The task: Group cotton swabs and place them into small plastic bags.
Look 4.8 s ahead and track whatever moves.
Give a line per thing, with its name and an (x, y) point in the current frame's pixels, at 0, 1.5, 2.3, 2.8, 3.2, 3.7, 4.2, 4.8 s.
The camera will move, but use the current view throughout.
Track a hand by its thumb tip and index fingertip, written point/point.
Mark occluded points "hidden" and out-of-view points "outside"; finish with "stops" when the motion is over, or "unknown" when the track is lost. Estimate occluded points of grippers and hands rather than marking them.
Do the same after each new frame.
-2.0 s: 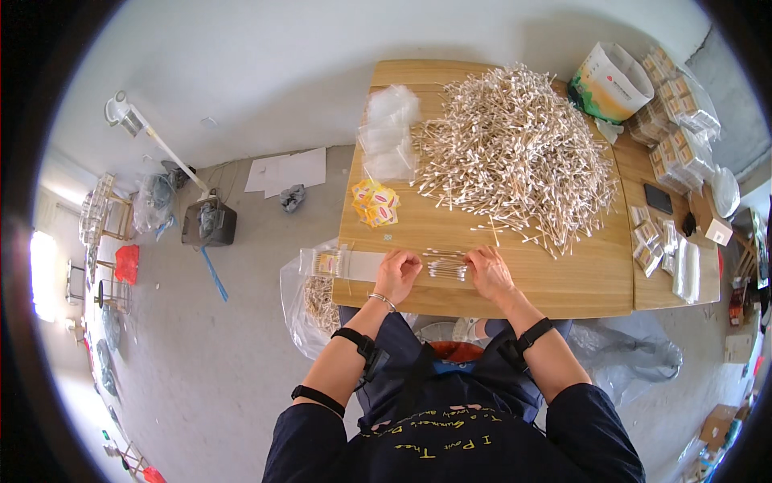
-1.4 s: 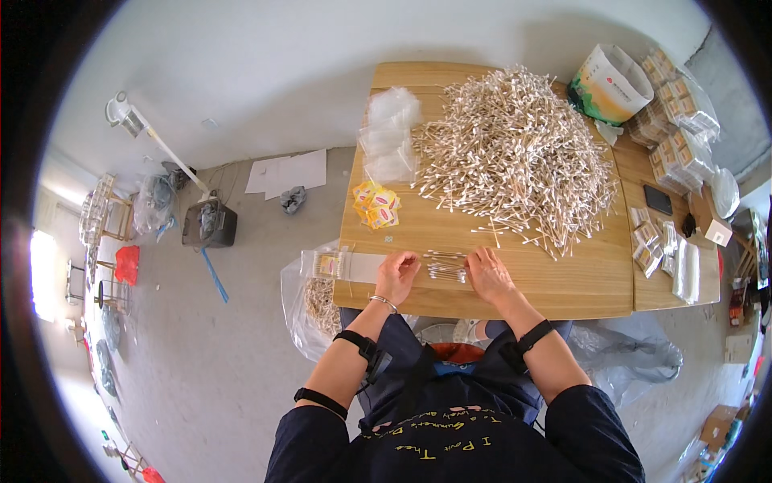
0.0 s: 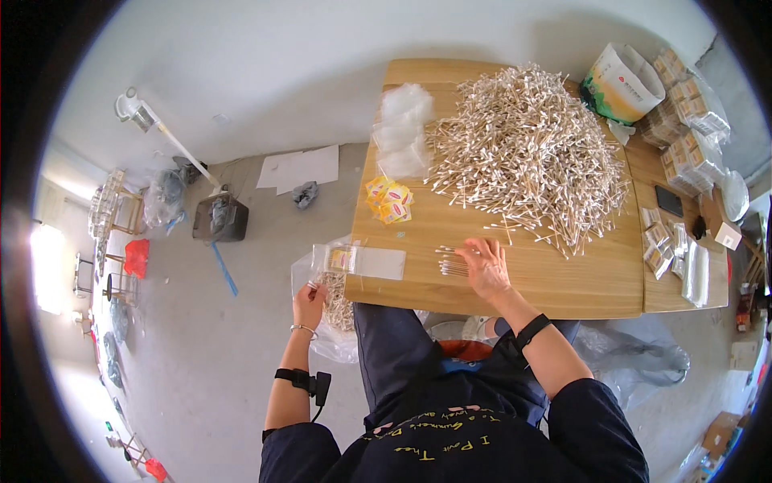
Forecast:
single cotton swab: (498, 228) (476, 243) hidden hidden hidden hidden hidden hidden
single cotton swab: (507, 233) (483, 235) (493, 225) (493, 225) (491, 231) hidden hidden hidden
left hand: (326, 288)/(323, 288) (458, 287)/(443, 241) (460, 286)/(441, 237) (439, 257)/(428, 231) (440, 254)/(431, 234) (424, 250)/(422, 234) (431, 251)/(431, 236) (427, 250)/(431, 234)
right hand: (470, 264)/(460, 254) (491, 238)/(489, 229) (475, 251)/(471, 243) (479, 259)/(487, 233) (471, 261)/(474, 241) (468, 247)/(463, 242) (469, 254)/(473, 233) (440, 286)/(456, 249)

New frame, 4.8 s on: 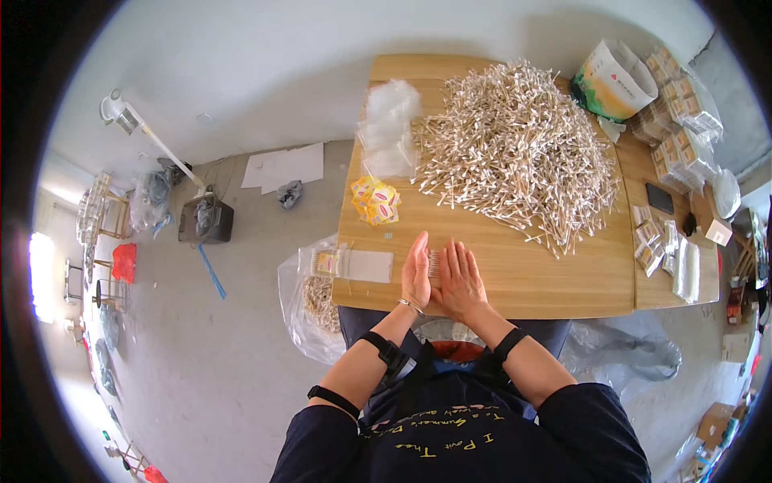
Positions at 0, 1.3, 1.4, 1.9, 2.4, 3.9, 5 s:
single cotton swab: hidden hidden hidden hidden hidden (398, 265) (346, 301)
left hand: (417, 251)/(421, 234) (412, 249)/(419, 232) (413, 248)/(419, 233) (423, 263)/(420, 241) (416, 264)/(415, 245) (394, 261)/(395, 259) (338, 306)/(337, 306)
right hand: (431, 287)/(447, 250) (426, 295)/(439, 255) (426, 296)/(439, 255) (433, 291)/(441, 253) (460, 276)/(462, 270) (435, 282)/(441, 262) (441, 278)/(444, 246)

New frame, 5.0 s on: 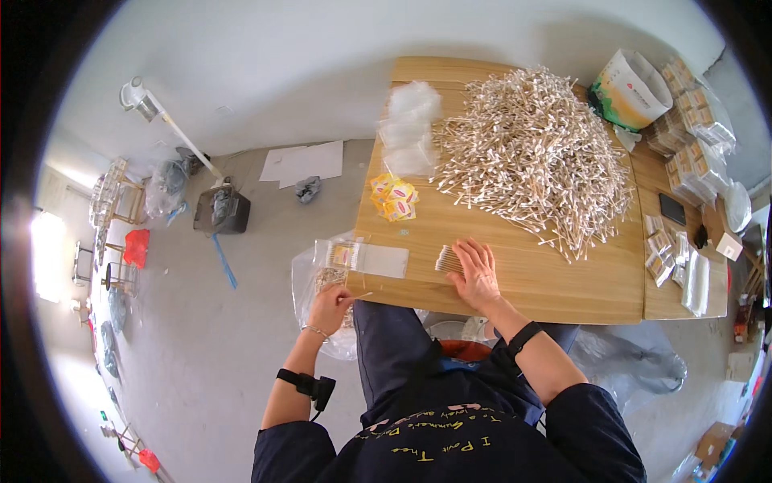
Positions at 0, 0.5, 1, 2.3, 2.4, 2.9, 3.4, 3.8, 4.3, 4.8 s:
left hand: (349, 300)/(347, 300) (412, 251)/(412, 234) (429, 245)/(434, 230) (424, 248)/(433, 232) (424, 247)/(433, 233) (438, 305)/(436, 282) (447, 304)/(440, 273) (448, 305)/(439, 274) (449, 299)/(440, 269) (451, 293)/(440, 265)
right hand: (452, 277)/(457, 245) (466, 265)/(462, 245) (461, 259)/(458, 241) (437, 290)/(455, 252) (433, 293)/(453, 252) unknown

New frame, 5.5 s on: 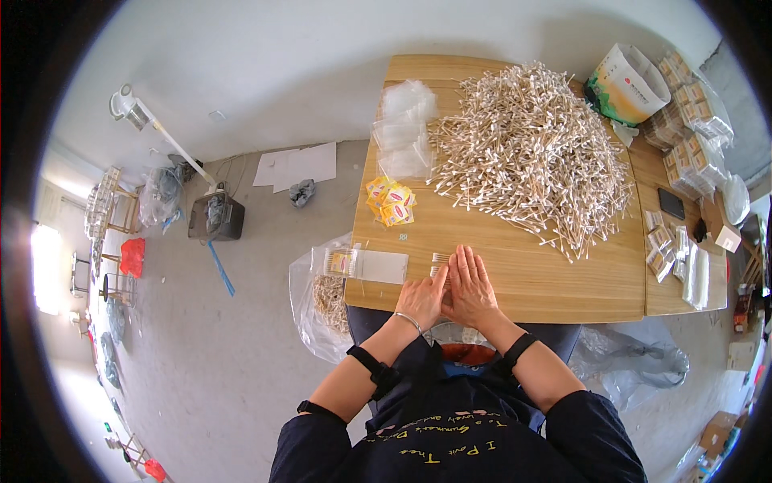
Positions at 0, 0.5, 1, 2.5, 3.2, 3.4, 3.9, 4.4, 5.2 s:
small bundle of cotton swabs: (446, 268) (447, 268) (447, 271) (446, 270) (441, 271) (437, 274) (418, 267) (395, 265) (394, 264)
left hand: (444, 290)/(443, 262) (438, 291)/(441, 258) (442, 285)/(440, 255) (436, 255)/(439, 252) (427, 257)/(430, 241) (426, 257)/(431, 242) (405, 251)/(411, 236) (374, 253)/(382, 237) (400, 298)/(391, 273)
right hand: (441, 299)/(456, 255) (436, 304)/(456, 256) (435, 300)/(456, 256) (431, 304)/(456, 255) (428, 292)/(453, 255) (429, 291)/(450, 257) (409, 280)/(426, 250) (386, 284)/(404, 252) unknown

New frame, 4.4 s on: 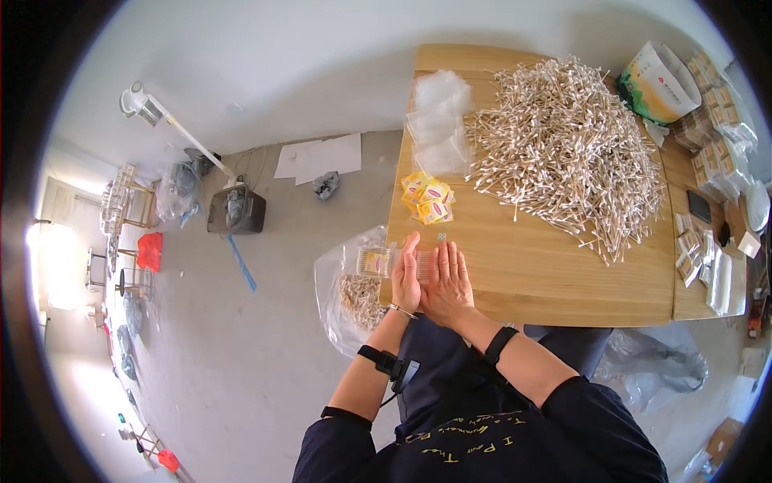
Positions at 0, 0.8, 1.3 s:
left hand: (407, 254)/(414, 236) (434, 301)/(424, 274) (436, 299)/(423, 272)

